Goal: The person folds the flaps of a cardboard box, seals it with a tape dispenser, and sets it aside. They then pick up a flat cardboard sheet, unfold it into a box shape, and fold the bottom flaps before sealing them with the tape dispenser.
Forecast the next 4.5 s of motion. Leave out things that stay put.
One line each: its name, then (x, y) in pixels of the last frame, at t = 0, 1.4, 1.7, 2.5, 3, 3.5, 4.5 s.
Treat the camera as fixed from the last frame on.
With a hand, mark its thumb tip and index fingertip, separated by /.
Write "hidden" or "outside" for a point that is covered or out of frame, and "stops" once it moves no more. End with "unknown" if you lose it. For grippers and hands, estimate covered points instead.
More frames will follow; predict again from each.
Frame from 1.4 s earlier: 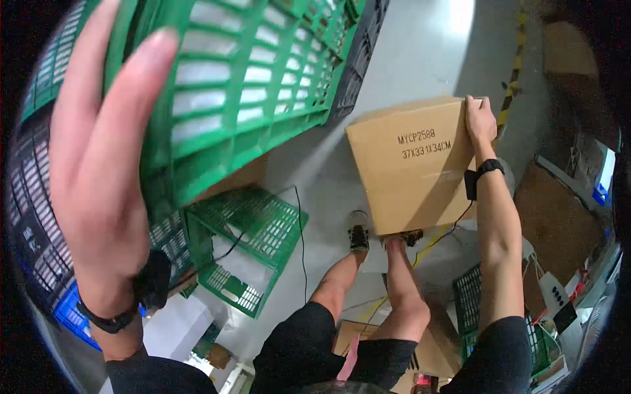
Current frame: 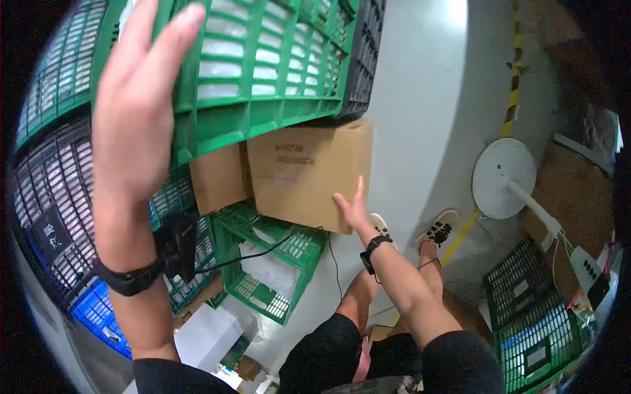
left hand: (178, 22)/outside (271, 40)/(234, 2) unknown

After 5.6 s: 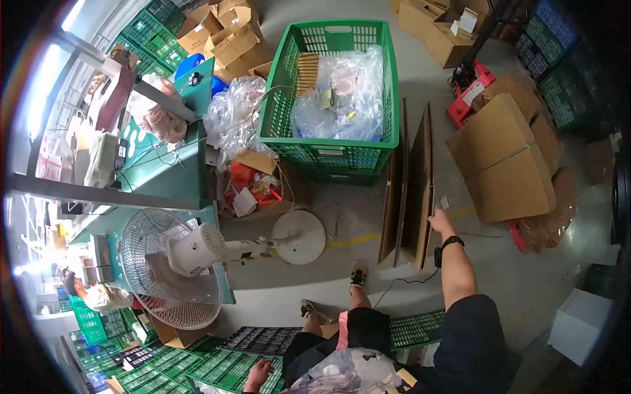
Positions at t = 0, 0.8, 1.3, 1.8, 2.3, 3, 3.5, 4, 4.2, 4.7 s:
plain foldable cardboard box: (422, 187) (387, 250) (387, 250) (385, 228) (421, 303) outside outside (141, 369) (137, 360) (154, 339)
left hand: (270, 362)/(272, 364) (291, 319)/(292, 315) (309, 319)/(309, 316) (357, 271)/(350, 265) (359, 305)/(357, 302) (238, 390)/(237, 388) (170, 379)/(165, 378) (207, 354)/(204, 349) (205, 351)/(206, 348) (189, 326)/(190, 323)
right hand: (432, 210)/(436, 206) (428, 323)/(428, 323) (405, 351)/(403, 351) (442, 354)/(441, 353) (453, 308)/(454, 303) (306, 355)/(295, 347) (209, 362)/(200, 356) (173, 332)/(172, 327) (172, 330)/(171, 326) (173, 315)/(173, 310)

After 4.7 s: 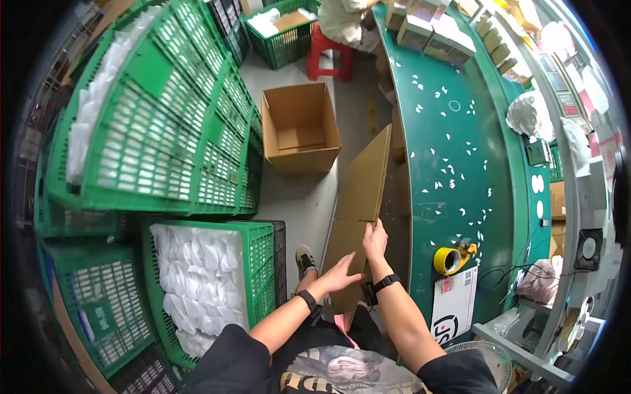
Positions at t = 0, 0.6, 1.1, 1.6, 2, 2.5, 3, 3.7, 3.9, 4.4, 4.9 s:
plain foldable cardboard box: (357, 222) (356, 203) (361, 202) (348, 211) (343, 212) (353, 216) (345, 224) (343, 215) (344, 222) (346, 216) (334, 208)
left hand: (361, 273)/(354, 253) (358, 255)/(351, 234) (328, 235)/(325, 231) (301, 202)/(298, 201) (303, 191)/(299, 176) (348, 218)/(347, 199) (360, 277)/(357, 258) (352, 229)/(349, 215) (372, 235)/(369, 216) (360, 231)/(350, 211) (347, 219)/(343, 206)
right hand: (368, 222)/(373, 216) (366, 213)/(368, 207) (381, 221)/(384, 214) (394, 268)/(398, 260) (386, 282)/(390, 275) (387, 272)/(394, 267) (385, 269)/(391, 266) (385, 263)/(387, 269) (388, 262)/(391, 269) (387, 262)/(390, 267) (354, 259)/(365, 245)

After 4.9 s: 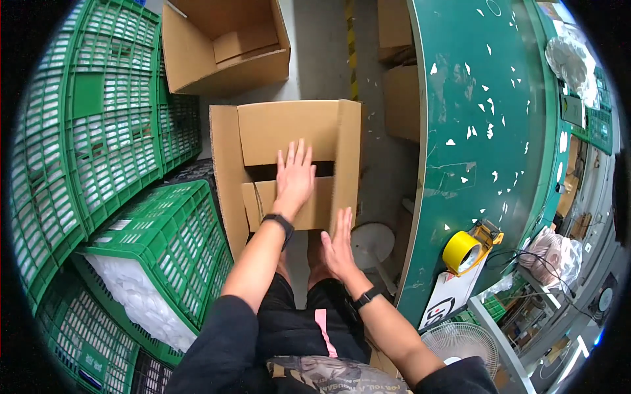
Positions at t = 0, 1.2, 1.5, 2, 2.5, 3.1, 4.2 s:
plain foldable cardboard box: (288, 169) (297, 165) (293, 163) (290, 164) (309, 161) (305, 155) (297, 149)
left hand: (317, 168)/(310, 148) (265, 130)/(261, 119) (237, 250)/(223, 248) (233, 280)/(226, 266) (297, 215)/(261, 192) (317, 146)/(302, 120) (243, 153)/(234, 157)
right hand: (331, 232)/(347, 209) (307, 212)/(312, 183) (309, 191)/(305, 164) (304, 187)/(307, 163) (323, 187)/(326, 164) (329, 209)/(330, 187) (362, 132)/(375, 135)

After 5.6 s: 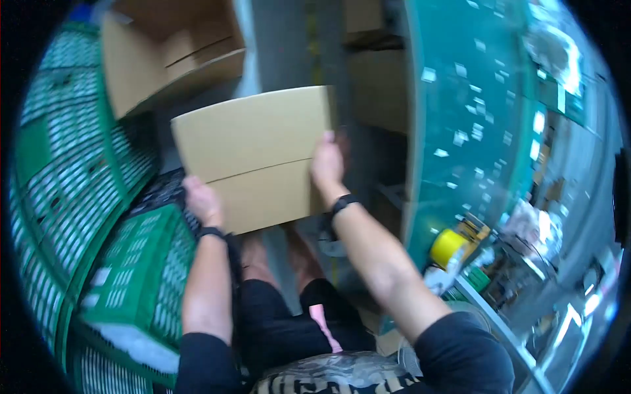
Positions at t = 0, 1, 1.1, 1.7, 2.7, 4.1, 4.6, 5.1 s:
plain foldable cardboard box: (256, 161) (254, 162) (255, 162) (269, 157) (285, 176) stops
yellow tape dispenser: (456, 244) (492, 275) (485, 282) (323, 204) (265, 183) (281, 208) (294, 207) (275, 192)
left hand: (192, 182)/(189, 181) (184, 177)/(181, 174) (185, 176)/(182, 173) (192, 165)/(188, 160) (227, 149)/(226, 142) (238, 161)/(242, 165) (221, 136)/(223, 142) (228, 132)/(228, 135)
right hand: (317, 137)/(329, 135) (479, 270)/(483, 250) (480, 282)/(484, 258) (323, 212)/(323, 200) (269, 197)/(282, 171) (292, 231)/(299, 196) (301, 229)/(309, 197) (287, 219)/(296, 184)

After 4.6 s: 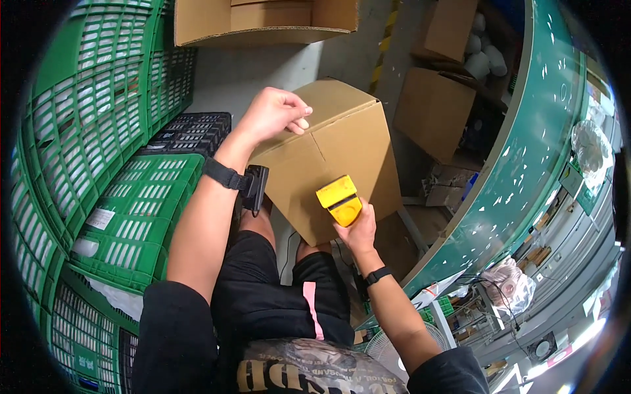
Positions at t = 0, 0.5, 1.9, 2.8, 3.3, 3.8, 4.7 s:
plain foldable cardboard box: (325, 163) (325, 163) (324, 160) (317, 157) (314, 154) (322, 152) (317, 124)
yellow tape dispenser: (340, 200) (329, 180) (324, 176) (333, 220) (334, 248) (332, 239) (324, 242)
left hand: (309, 110)/(308, 117) (305, 104)/(303, 106) (340, 118)/(307, 109) (337, 80)/(311, 89) (328, 74)/(296, 79) (340, 113)/(341, 78) (355, 193)/(370, 168)
right hand: (336, 220)/(359, 197) (330, 208)/(353, 180) (325, 207)/(348, 179) (333, 245)/(357, 219) (330, 266)/(350, 246) (332, 255)/(347, 237) (316, 252)/(336, 238)

